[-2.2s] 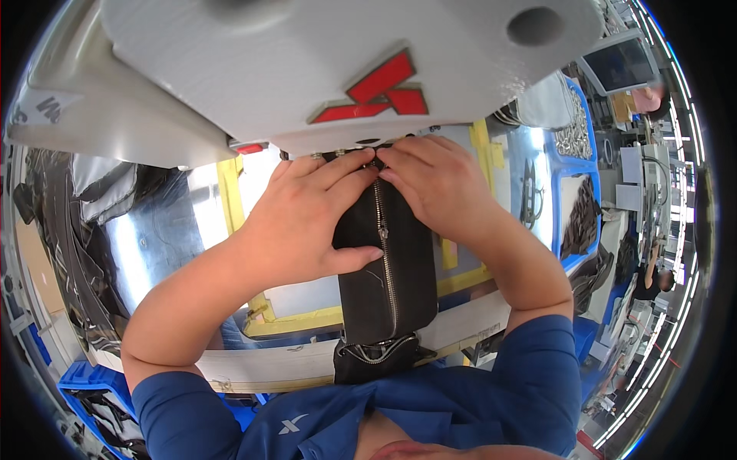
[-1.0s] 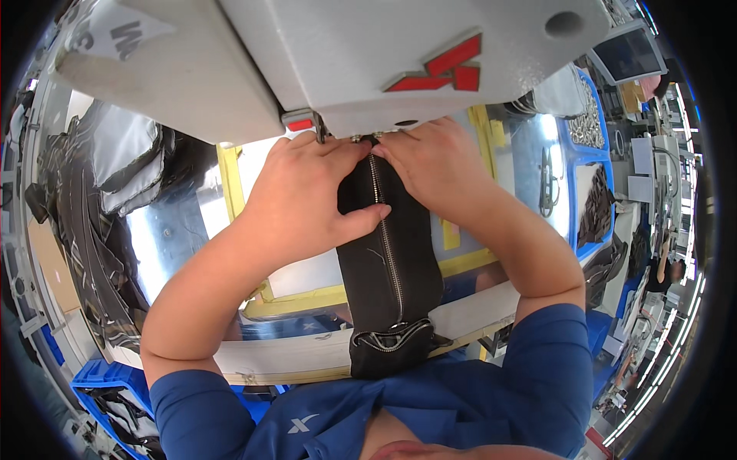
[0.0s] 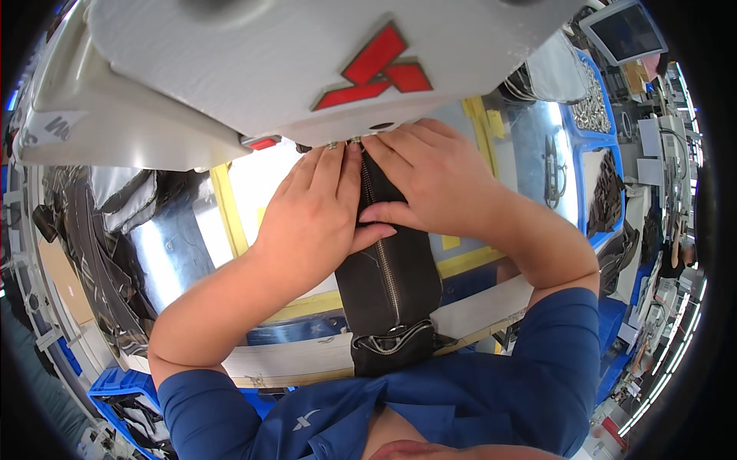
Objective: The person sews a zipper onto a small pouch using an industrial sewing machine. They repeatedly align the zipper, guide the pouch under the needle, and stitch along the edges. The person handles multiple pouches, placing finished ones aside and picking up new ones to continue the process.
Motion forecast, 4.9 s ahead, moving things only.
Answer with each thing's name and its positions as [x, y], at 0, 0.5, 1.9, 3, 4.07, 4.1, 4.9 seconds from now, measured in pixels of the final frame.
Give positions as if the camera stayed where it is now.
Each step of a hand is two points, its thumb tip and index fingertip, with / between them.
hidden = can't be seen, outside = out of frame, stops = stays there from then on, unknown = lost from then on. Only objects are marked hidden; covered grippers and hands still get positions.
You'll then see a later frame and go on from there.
black zipper panel with attached pocket: [386, 260] [387, 268] [387, 264] [393, 319] stops
small pouch with light gray lining: [121, 186] [121, 186] [121, 186] [389, 260] [374, 257] stops
left hand: [381, 232]/[351, 149] [385, 256]/[347, 150] [377, 242]/[345, 138] [354, 212]/[352, 177] [341, 212]/[343, 200] stops
right hand: [372, 214]/[374, 138] [372, 224]/[379, 140] [376, 211]/[385, 128] [401, 239]/[405, 204] [381, 206]/[376, 193] stops

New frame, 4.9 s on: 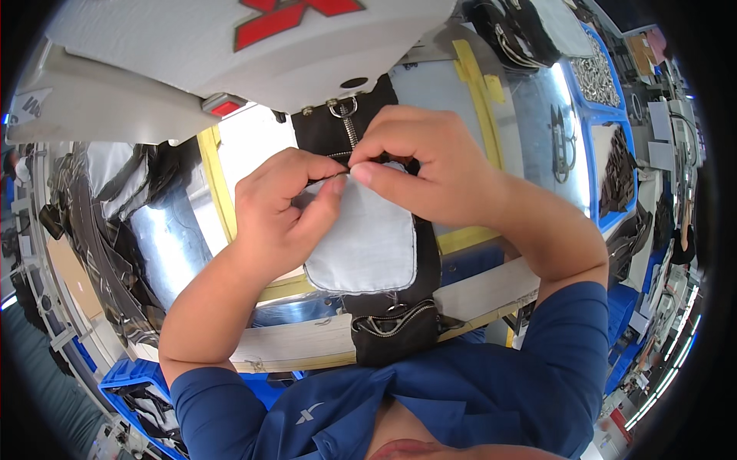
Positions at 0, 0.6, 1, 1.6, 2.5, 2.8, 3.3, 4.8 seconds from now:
black zipper panel with attached pocket: [389, 300] [389, 300] [389, 300] [389, 300] [389, 300] [389, 300] [389, 300] [391, 246]
small pouch with light gray lining: [360, 232] [359, 235] [358, 210] [346, 168] [337, 156] [345, 150] [353, 143] [381, 144]
left hand: [333, 183]/[333, 172] [336, 182]/[332, 175] [321, 151]/[315, 152] [305, 109]/[288, 92] [296, 106]/[290, 89] [303, 110]/[299, 89] [305, 117]/[306, 92] [357, 213]/[344, 162]
right hand: [366, 178]/[362, 166] [368, 174]/[368, 169] [362, 145]/[366, 139] [352, 90]/[370, 89] [351, 89]/[363, 85] [359, 88]/[376, 84] [361, 86]/[381, 83] [382, 89]/[386, 85]

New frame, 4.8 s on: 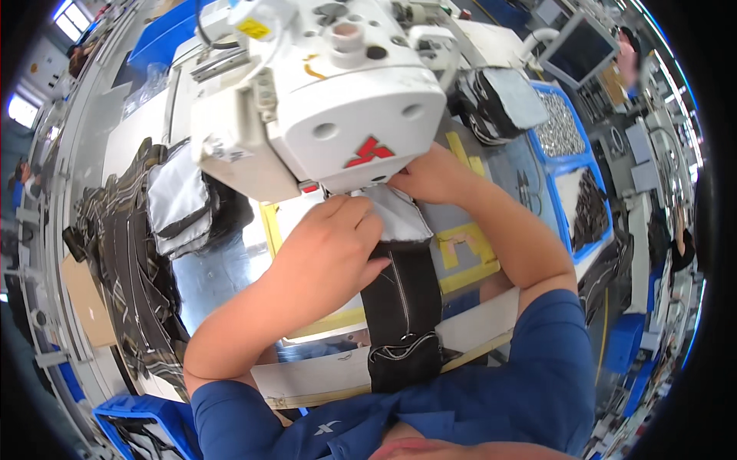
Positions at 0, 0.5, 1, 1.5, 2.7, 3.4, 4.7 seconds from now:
black zipper panel with attached pocket: [400, 287] [399, 290] [389, 295] [389, 297] [398, 294] [416, 293] [656, 305]
small pouch with light gray lining: [389, 216] [386, 221] [372, 222] [370, 220] [378, 212] [403, 215] hidden
left hand: [375, 263]/[368, 228] [375, 266]/[381, 224] [365, 269]/[359, 238] [364, 270]/[358, 239] [372, 277]/[385, 225] [367, 257]/[381, 220] [335, 211]/[338, 197]
right hand: [388, 175]/[390, 172] [382, 173]/[390, 170] [372, 179]/[374, 174] [378, 180]/[381, 179] [387, 178]/[390, 175] [410, 178]/[412, 173] unknown

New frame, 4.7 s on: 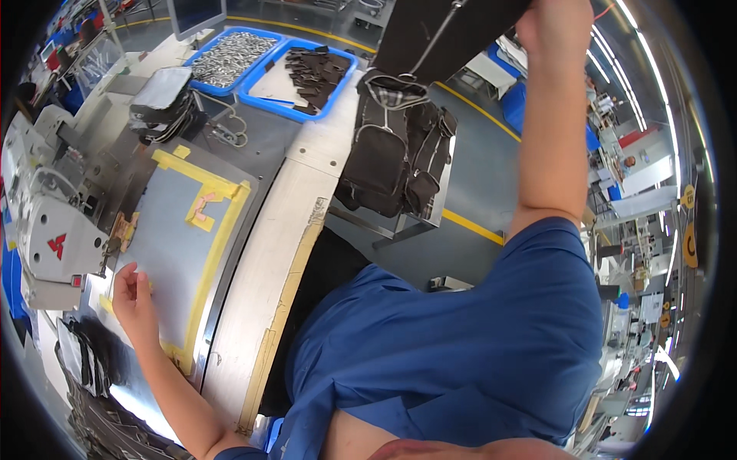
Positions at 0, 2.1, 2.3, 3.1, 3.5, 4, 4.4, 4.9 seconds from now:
black zipper panel with plaid backing: hidden hidden hidden [101, 418] [106, 418] [101, 419] [101, 420] [95, 443]
left hand: [140, 275]/[136, 266] [111, 363]/[117, 338] [174, 317]/[179, 314] [122, 422]/[121, 430] [128, 424]/[129, 430] [120, 435]/[126, 444] [126, 424]/[130, 433] [111, 442]/[123, 450]

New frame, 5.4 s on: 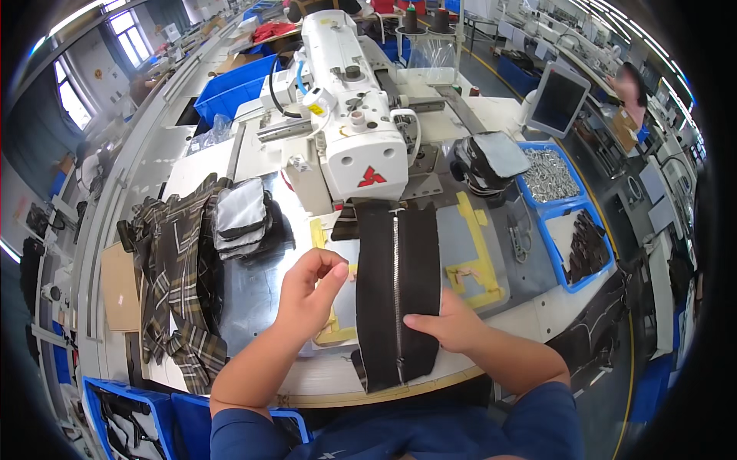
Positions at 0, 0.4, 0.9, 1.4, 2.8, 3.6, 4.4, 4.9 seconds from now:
black zipper panel with plaid backing: [397, 293] [400, 314] [410, 301] [406, 304] [397, 293] [395, 308] stops
left hand: [349, 278]/[354, 270] [400, 277]/[401, 269] [407, 304]/[407, 286] [375, 322]/[380, 308] [367, 314]/[382, 319] [382, 332]/[386, 340] [363, 336]/[363, 295] [370, 319]/[378, 307]
right hand: [401, 324]/[389, 295] [413, 274]/[408, 246] [418, 266]/[402, 242] [404, 319]/[400, 267] [409, 304]/[408, 231] [415, 314]/[416, 306] [421, 326]/[414, 309] [417, 330]/[409, 316]

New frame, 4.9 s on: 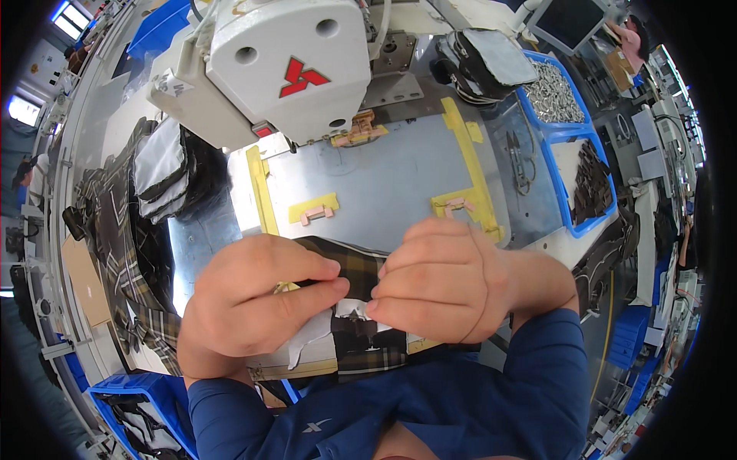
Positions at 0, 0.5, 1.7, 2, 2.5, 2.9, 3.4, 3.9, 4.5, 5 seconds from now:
black zipper panel with plaid backing: [359, 308] [363, 313] [366, 302] [367, 293] [388, 243] [385, 238] [386, 233] [388, 235] [389, 238] [383, 242]
left hand: [327, 303]/[336, 291] [329, 305]/[342, 291] [357, 313]/[366, 311] [350, 246]/[341, 227] [385, 242]/[365, 167] [383, 244]/[359, 166] [388, 245]/[364, 171] [389, 248]/[364, 171] [387, 250]/[364, 173] [372, 242]/[352, 169]
right hand: [396, 315]/[383, 301] [397, 317]/[384, 305] [404, 321]/[389, 312] [368, 248]/[369, 228] [375, 150]/[391, 147] [374, 153]/[383, 146] [379, 193]/[379, 166] [376, 203]/[372, 168] [376, 207]/[371, 172] [493, 107]/[501, 104]

